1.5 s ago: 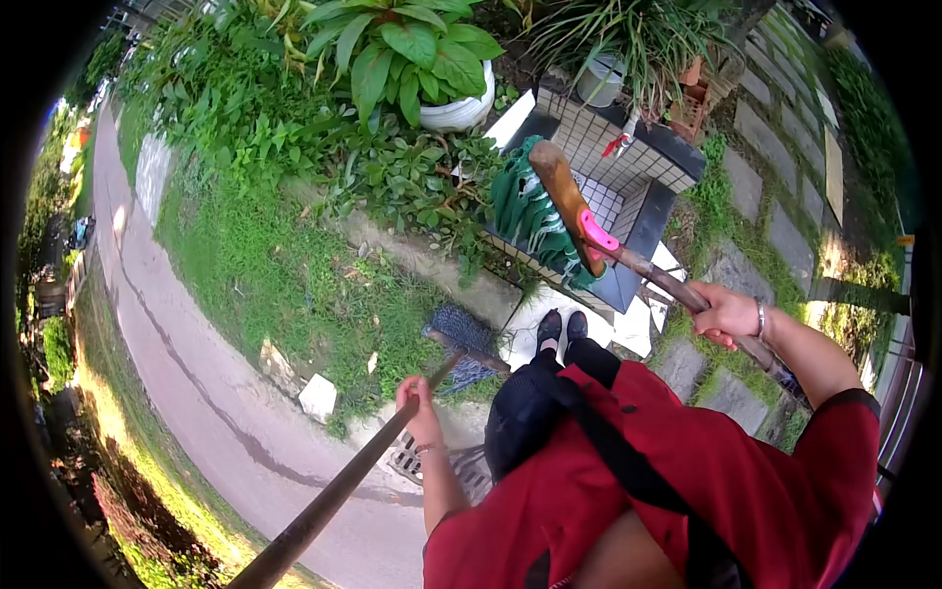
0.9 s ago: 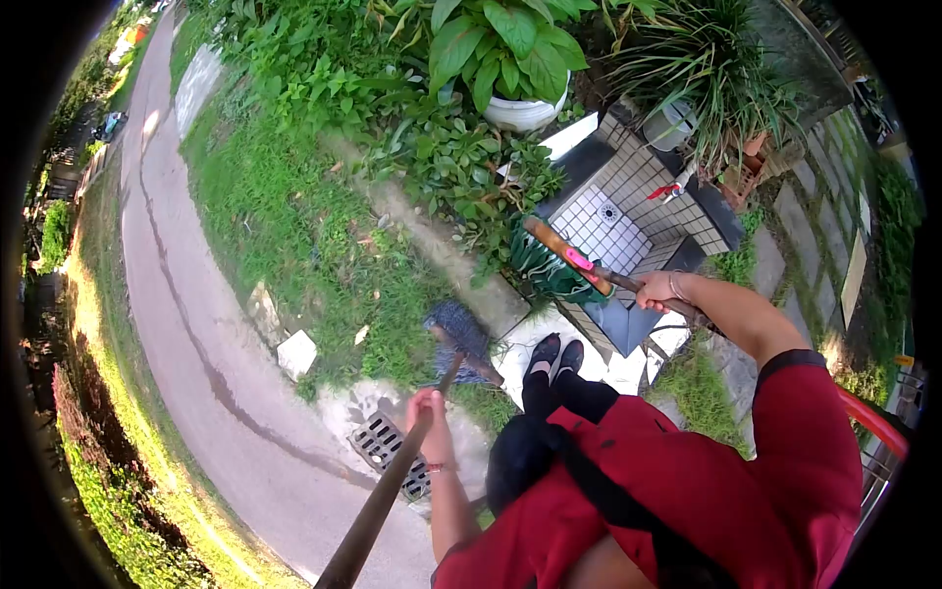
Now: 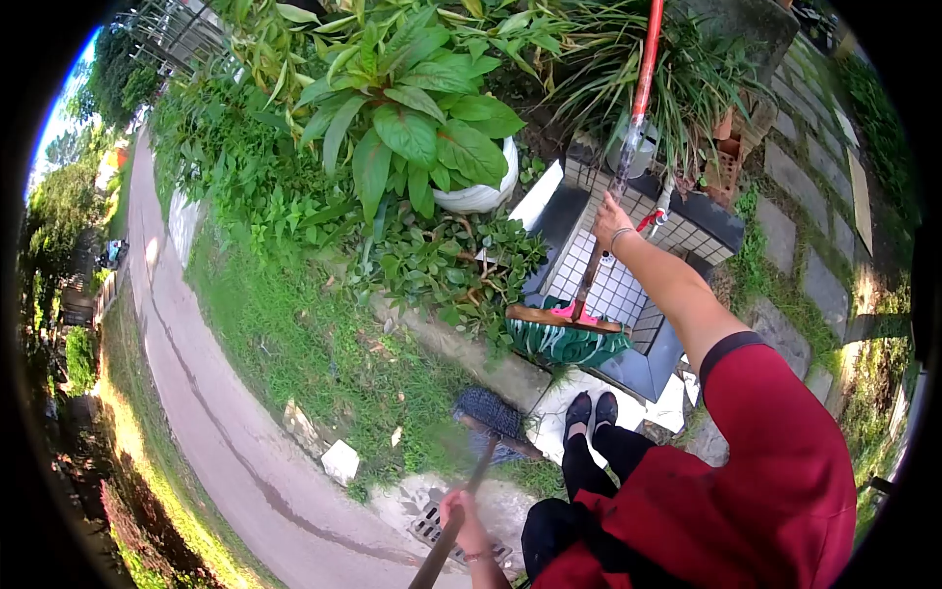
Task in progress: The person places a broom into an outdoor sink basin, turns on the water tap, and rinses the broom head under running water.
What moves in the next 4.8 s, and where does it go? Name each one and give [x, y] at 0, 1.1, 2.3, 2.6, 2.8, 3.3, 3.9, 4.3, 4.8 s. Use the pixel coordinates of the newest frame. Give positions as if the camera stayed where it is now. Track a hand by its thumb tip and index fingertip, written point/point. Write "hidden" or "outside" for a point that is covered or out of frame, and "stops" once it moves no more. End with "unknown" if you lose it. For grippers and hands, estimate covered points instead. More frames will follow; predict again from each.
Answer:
green string mop with red handle: [599, 250] [642, 195] stops
gray mop with wooden handle: [468, 493] [622, 401] [720, 468] [753, 417] [764, 394] [752, 356] [761, 367] [755, 375] [738, 378]
left hand: [464, 493]/[460, 493] [639, 426]/[636, 418] [804, 474]/[803, 473] [823, 449]/[822, 449] [818, 431]/[815, 429] [809, 390]/[806, 388] [829, 402]/[826, 391] [822, 392]/[812, 389] [776, 385]/[776, 387]
right hand: [605, 236]/[607, 232] [801, 394]/[817, 386] [850, 472]/[847, 468] [844, 493]/[842, 489] [844, 494]/[841, 490] [851, 463]/[848, 460] [877, 450]/[875, 448] [877, 454]/[876, 451] [864, 468]/[863, 466]

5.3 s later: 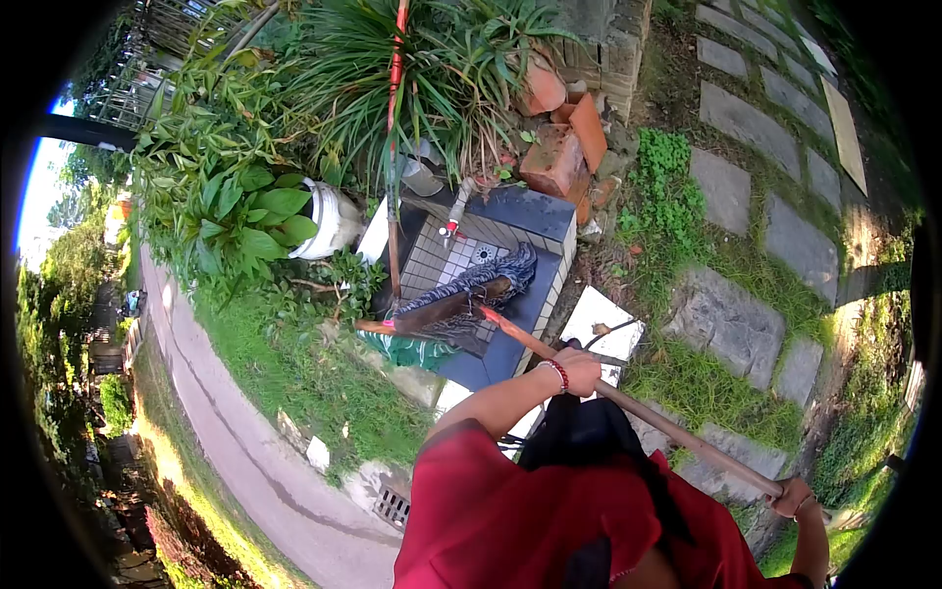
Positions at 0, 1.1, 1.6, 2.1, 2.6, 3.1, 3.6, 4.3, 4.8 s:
gray mop with wooden handle: [552, 355] [527, 298] [560, 257] stops
left hand: [584, 386]/[585, 386] [563, 317]/[559, 305] [480, 374]/[473, 368] [517, 437]/[539, 439] [519, 496]/[522, 486] [620, 495]/[616, 482] [551, 514]/[553, 509] [541, 509]/[538, 505] [652, 446]/[666, 428]
right hand: [771, 502]/[769, 499] [721, 354]/[718, 342] [597, 281]/[590, 282] [693, 454]/[690, 448] [676, 438]/[675, 430] [668, 429]/[667, 420] [660, 421]/[659, 412] [717, 429]/[716, 422] [677, 421]/[681, 416]

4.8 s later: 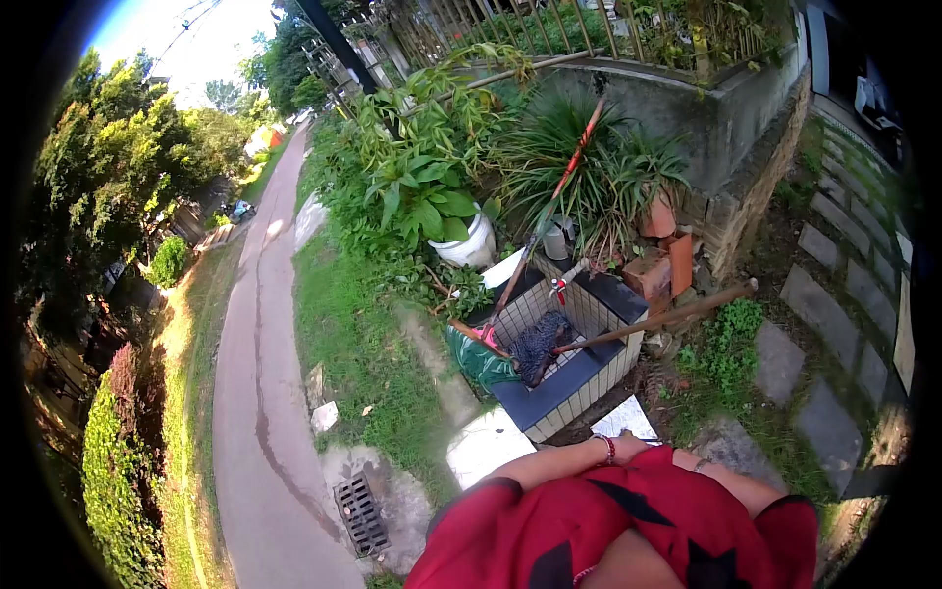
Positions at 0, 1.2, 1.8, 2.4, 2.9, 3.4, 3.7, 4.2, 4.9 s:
gray mop with wooden handle: [630, 330] [630, 330] [630, 330] [630, 330] [630, 330] [630, 330] [630, 330] [630, 330] [602, 326]
bunch of keys with blue tag: hidden [605, 362] [564, 344] [572, 293] [568, 285] [561, 285] [566, 288] [553, 280] [556, 281]
left hand: [638, 465]/[655, 455] [582, 362]/[596, 365] [544, 359]/[553, 355] [534, 395]/[533, 389] [547, 411]/[544, 411] [543, 410]/[540, 410] [532, 403]/[528, 403] [538, 406]/[534, 405] [536, 388]/[537, 382]
right hand: [664, 470]/[668, 472] [619, 347]/[616, 349] [562, 314]/[562, 320] [556, 279]/[560, 281] [558, 277]/[560, 281] [552, 273]/[558, 273] [550, 282]/[556, 288] [552, 278]/[548, 275] [690, 296]/[688, 293]

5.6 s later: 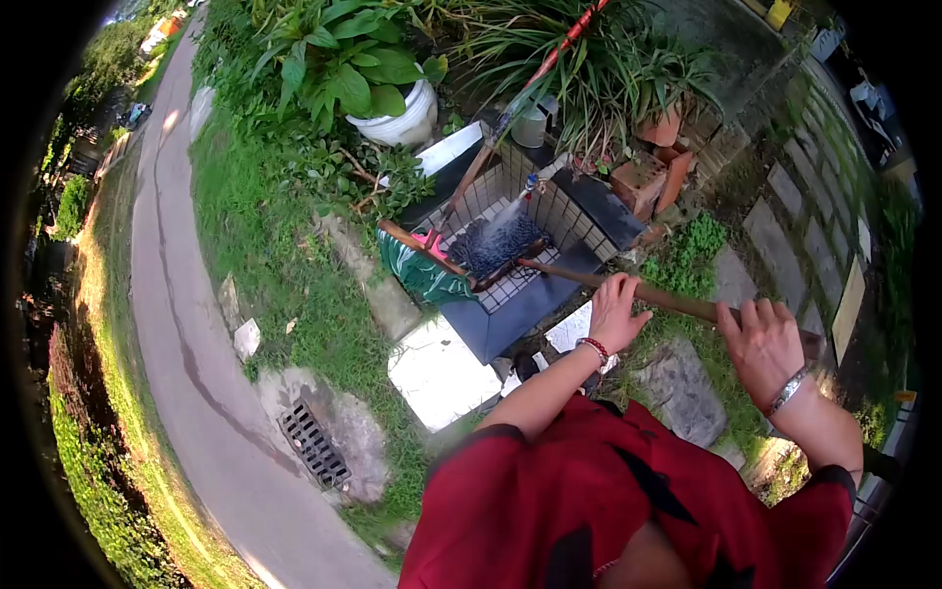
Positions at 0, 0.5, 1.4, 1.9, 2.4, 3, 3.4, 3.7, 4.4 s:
gray mop with wooden handle: [596, 281] [613, 305] [602, 286] [601, 276] [632, 280] [621, 269] [595, 290] [586, 324] [666, 288]
left hand: [645, 310]/[637, 277] [648, 335]/[647, 335] [628, 315]/[631, 313] [634, 312]/[635, 312] [671, 319]/[671, 317] [650, 307]/[651, 306] [609, 329]/[607, 330] [619, 375]/[615, 379] [681, 325]/[680, 323]
right hand: [746, 333]/[734, 301] [783, 400]/[787, 380] [742, 380]/[738, 359] [760, 376]/[759, 352] [804, 379]/[806, 352] [794, 350]/[795, 332] [747, 427]/[750, 418] [714, 504]/[720, 497] [836, 364]/[830, 350]

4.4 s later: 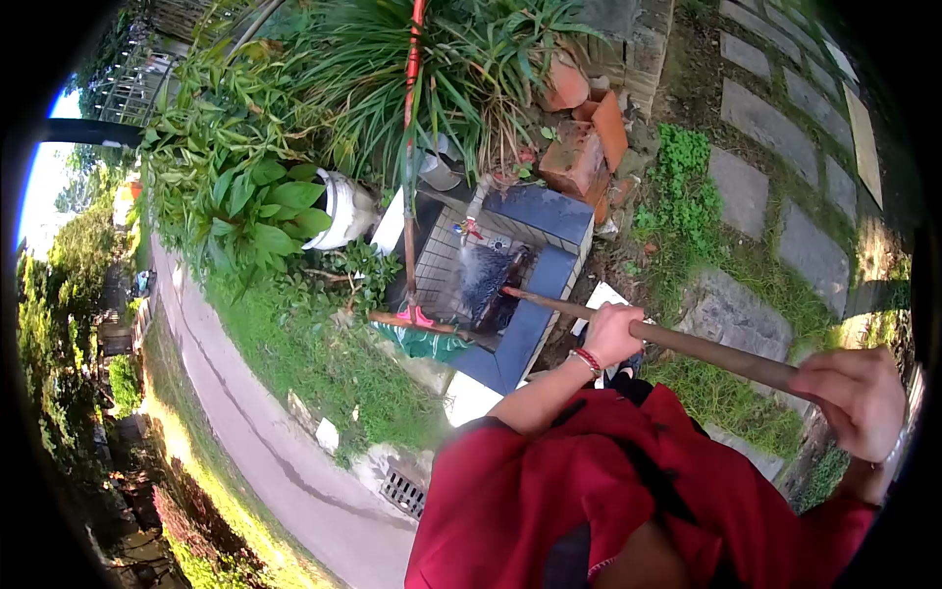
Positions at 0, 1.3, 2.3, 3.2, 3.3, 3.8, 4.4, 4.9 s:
gray mop with wooden handle: [586, 314] [528, 293] [524, 276] [572, 351] [579, 344] [615, 303] [607, 298] [600, 286]
left hand: [634, 330]/[632, 329] [564, 307]/[564, 308] [564, 291]/[565, 289] [606, 400]/[601, 399] [607, 395]/[604, 394] [634, 331]/[631, 330] [627, 327]/[625, 327] [615, 317]/[616, 316]
right hand: [810, 381]/[791, 371] [685, 354]/[688, 344] [715, 273]/[713, 259] [736, 486]/[735, 476] [745, 484]/[745, 468] [783, 383]/[777, 359] [786, 372]/[780, 360] [774, 346]/[776, 340]

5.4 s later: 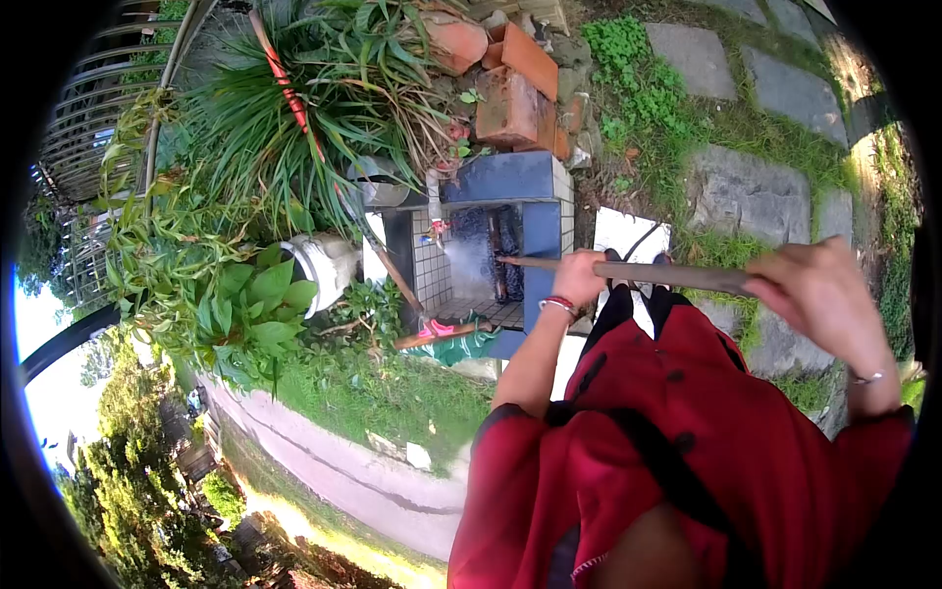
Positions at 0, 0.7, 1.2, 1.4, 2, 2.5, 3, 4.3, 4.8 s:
gray mop with wooden handle: [556, 265] [533, 275] [588, 282] [579, 296] [553, 257] [537, 267] [540, 277] [531, 309] [469, 364]
left hand: [602, 274]/[602, 272] [571, 275]/[568, 273] [657, 302]/[659, 299] [659, 324]/[662, 324] [595, 259]/[586, 258] [582, 268]/[582, 267] [584, 278]/[583, 277] [566, 267]/[564, 267] [567, 292]/[564, 291]
right hand: [761, 288]/[762, 280] [727, 322]/[726, 300] [834, 328]/[831, 321] [826, 363]/[824, 357] [739, 294]/[719, 275] [724, 304]/[694, 280] [729, 320]/[716, 299] [746, 365]/[733, 346] unknown

